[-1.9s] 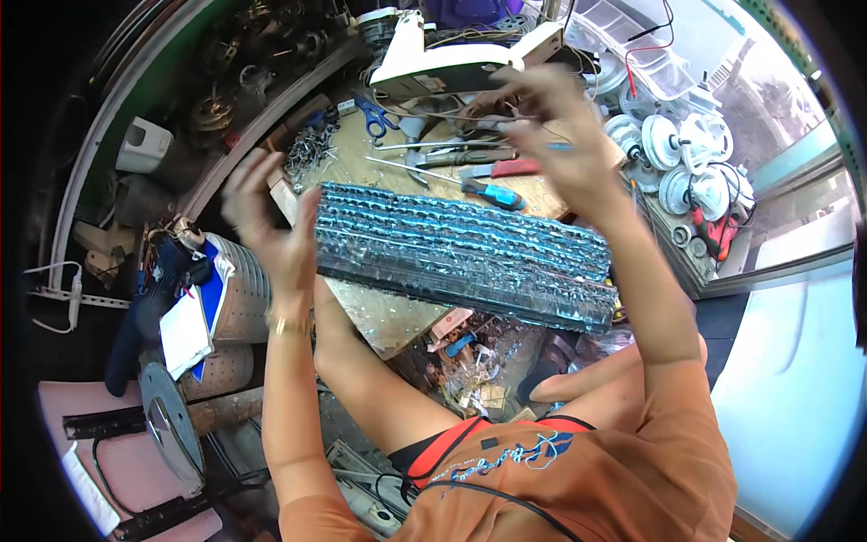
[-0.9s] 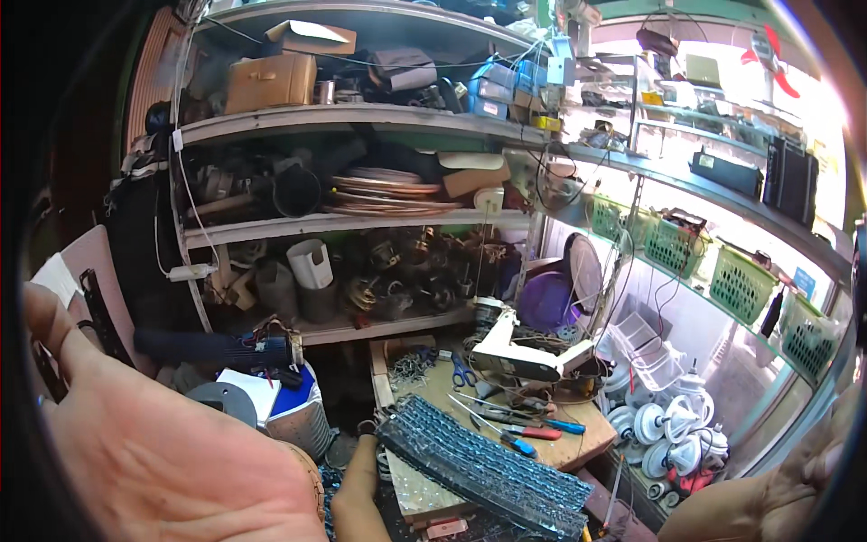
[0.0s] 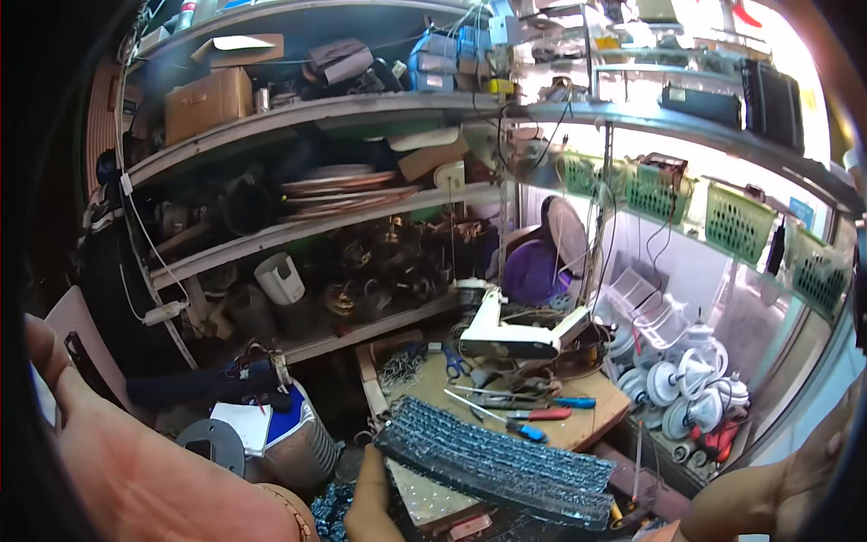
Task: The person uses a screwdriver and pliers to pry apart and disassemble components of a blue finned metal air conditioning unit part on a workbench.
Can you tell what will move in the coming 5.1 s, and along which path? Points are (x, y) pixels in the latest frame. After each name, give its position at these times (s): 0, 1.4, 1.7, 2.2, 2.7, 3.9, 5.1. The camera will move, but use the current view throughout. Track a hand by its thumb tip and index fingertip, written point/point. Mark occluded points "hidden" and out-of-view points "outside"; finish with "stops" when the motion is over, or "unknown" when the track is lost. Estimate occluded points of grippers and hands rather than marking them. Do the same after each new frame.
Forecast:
blue and black handled screwdriver: (504, 420) (497, 411) (512, 415) (571, 483) (564, 482) (564, 488) (552, 489)
left hand: (438, 504)/(423, 466) (463, 448)/(464, 425) (466, 450)/(466, 426) (487, 484)/(498, 441) unknown
right hand: (642, 437)/(649, 387) (516, 434)/(521, 420) (529, 437)/(535, 424) (614, 514)/(605, 496) (610, 511)/(596, 492) (608, 514)/(595, 496) (603, 517)/(591, 497)

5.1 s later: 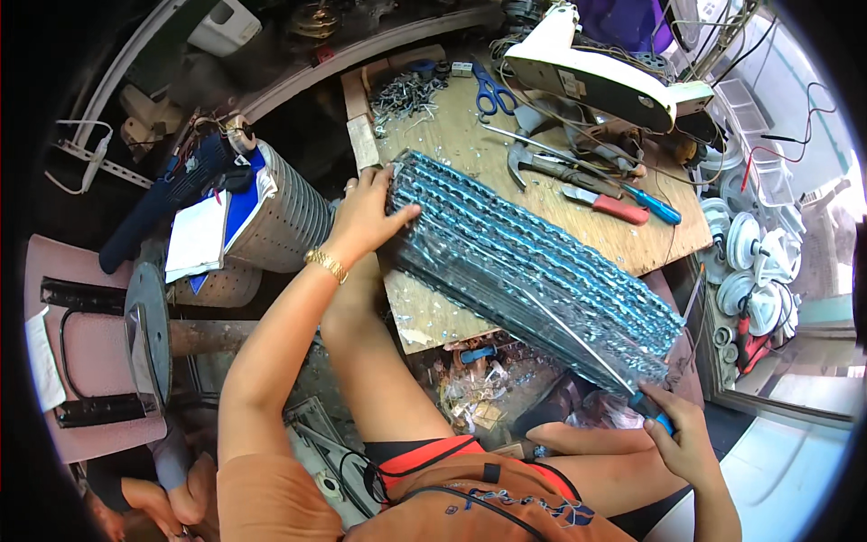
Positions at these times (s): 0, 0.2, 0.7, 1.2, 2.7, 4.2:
blue and black handled screwdriver: (616, 379) (604, 367) (585, 344) (594, 340) (605, 319) (627, 336)
left hand: (415, 211)/(388, 169) (431, 239)/(414, 170) (473, 301)/(492, 215) (465, 293)/(493, 221) unknown
right hand: (649, 432)/(649, 392) (642, 414)/(635, 379) (623, 395)/(612, 363) (638, 387)/(628, 361) (655, 364)/(641, 338) (673, 381)/(661, 355)

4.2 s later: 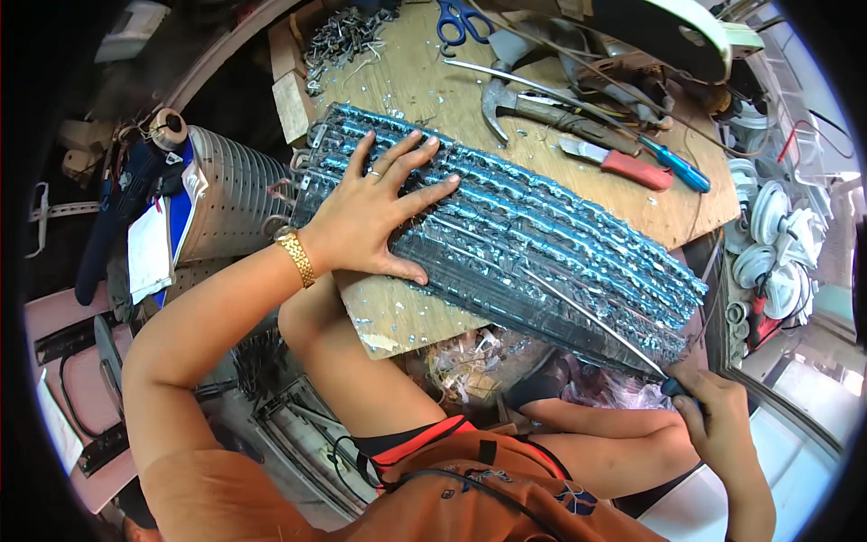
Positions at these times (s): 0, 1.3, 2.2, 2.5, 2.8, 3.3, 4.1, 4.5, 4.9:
blue finned metal coil: (501, 241) (533, 252) (488, 193) (554, 154) (552, 309) (530, 204) (506, 232) (502, 232) (481, 237)
blue and black handled screwdriver: (637, 352) (604, 185) stops
red-handled knife: (618, 163) (618, 163) (618, 163) (618, 163) (618, 163) (618, 163) (609, 147) (643, 135) (446, 154)
left hand: (425, 284)/(454, 179) (430, 253)/(433, 168) (736, 452)/(750, 438) (711, 456)/(723, 436) (572, 346)/(624, 318) (357, 178)/(327, 141) (326, 177)/(318, 154) (329, 155)/(331, 137) (322, 148)/(328, 138)
right hand: (682, 406)/(674, 374) (565, 321)/(579, 288) (533, 305)/(548, 269) (581, 296)/(607, 261) (688, 427)/(776, 433) (778, 507)/(793, 488) (621, 162)/(632, 145) (643, 157)/(653, 128) (440, 169)/(444, 148)

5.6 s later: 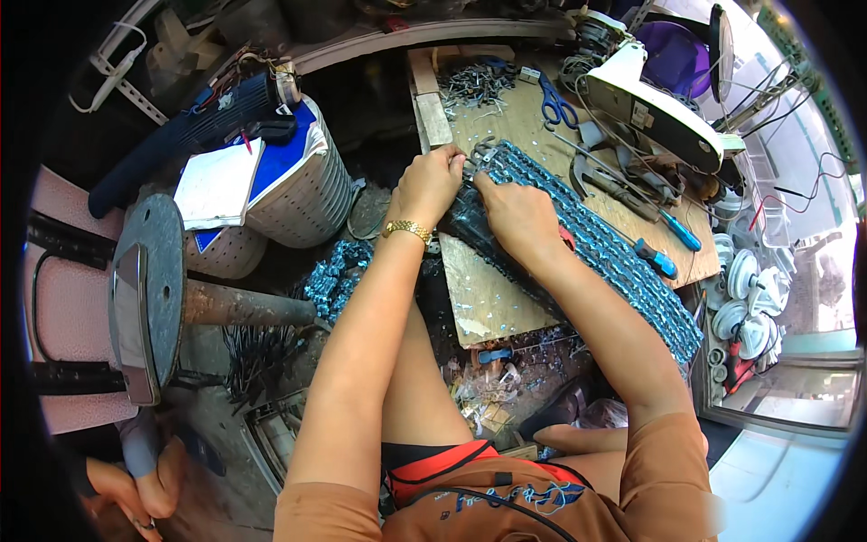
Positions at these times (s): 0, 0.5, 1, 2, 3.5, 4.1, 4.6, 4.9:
blue finned metal coil: (576, 257) (577, 257) (579, 256) (567, 271) (569, 271) (572, 269) (575, 276) (588, 269)
red-handled knife: (561, 234) (559, 243) (572, 245) hidden hidden hidden (548, 208) (577, 260)
left hand: (461, 159)/(458, 156) (462, 158)/(457, 158) (464, 160)/(456, 158) (464, 158)/(455, 157) (463, 158)/(455, 157) (463, 158)/(453, 157) (461, 170)/(453, 173) (462, 176)/(458, 176)
right hand: (491, 196)/(486, 189) (489, 201)/(484, 193) (501, 209)/(489, 197) (515, 221)/(510, 213) (554, 253)/(555, 245) (571, 269)/(576, 258) (546, 219)/(554, 209) (499, 218)/(502, 209)

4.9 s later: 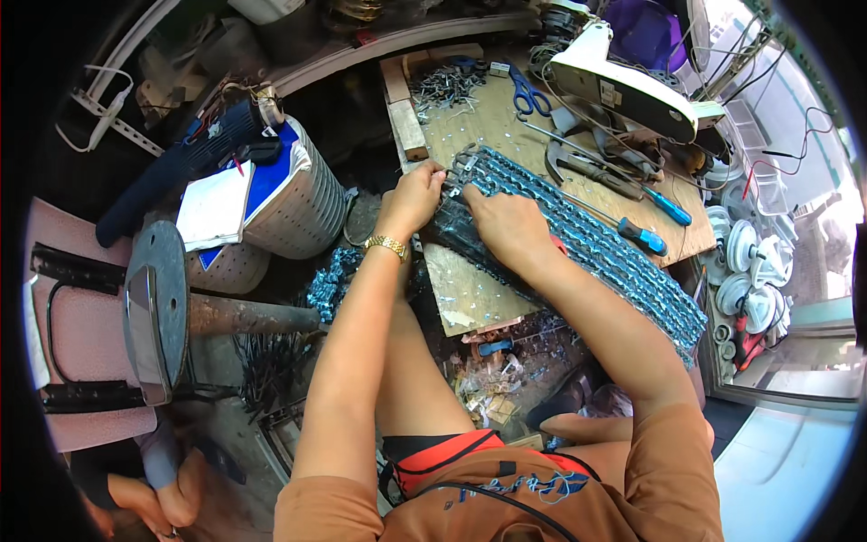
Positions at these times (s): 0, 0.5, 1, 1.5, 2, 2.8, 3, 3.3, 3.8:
blue finned metal coil: (572, 253) (573, 249) (575, 249) (571, 251) (569, 262) (568, 266) (582, 268) (565, 263) (557, 252)
blue and black handled screwdriver: (616, 224) (616, 224) (616, 224) (616, 224) (616, 224) (612, 222) (643, 234) (629, 273) (567, 273)
red-handled knife: (555, 244) (538, 244) (555, 251) (594, 280) (598, 241) (601, 190) stops
left hand: (438, 176)/(436, 176) (443, 169)/(439, 171) (446, 167)/(438, 169) (446, 167)/(437, 167) (438, 169)/(429, 173) (448, 175)/(438, 164) (539, 254)/(547, 220) (571, 307)/(598, 254) (568, 304)/(600, 253)
right hand: (473, 211)/(476, 202) (466, 212)/(466, 208) (479, 228)/(478, 227) (525, 258)/(521, 254) (592, 246)/(598, 237) (641, 249)/(642, 228) (672, 260)/(669, 246) (677, 331)/(669, 301) (611, 320)/(597, 279)

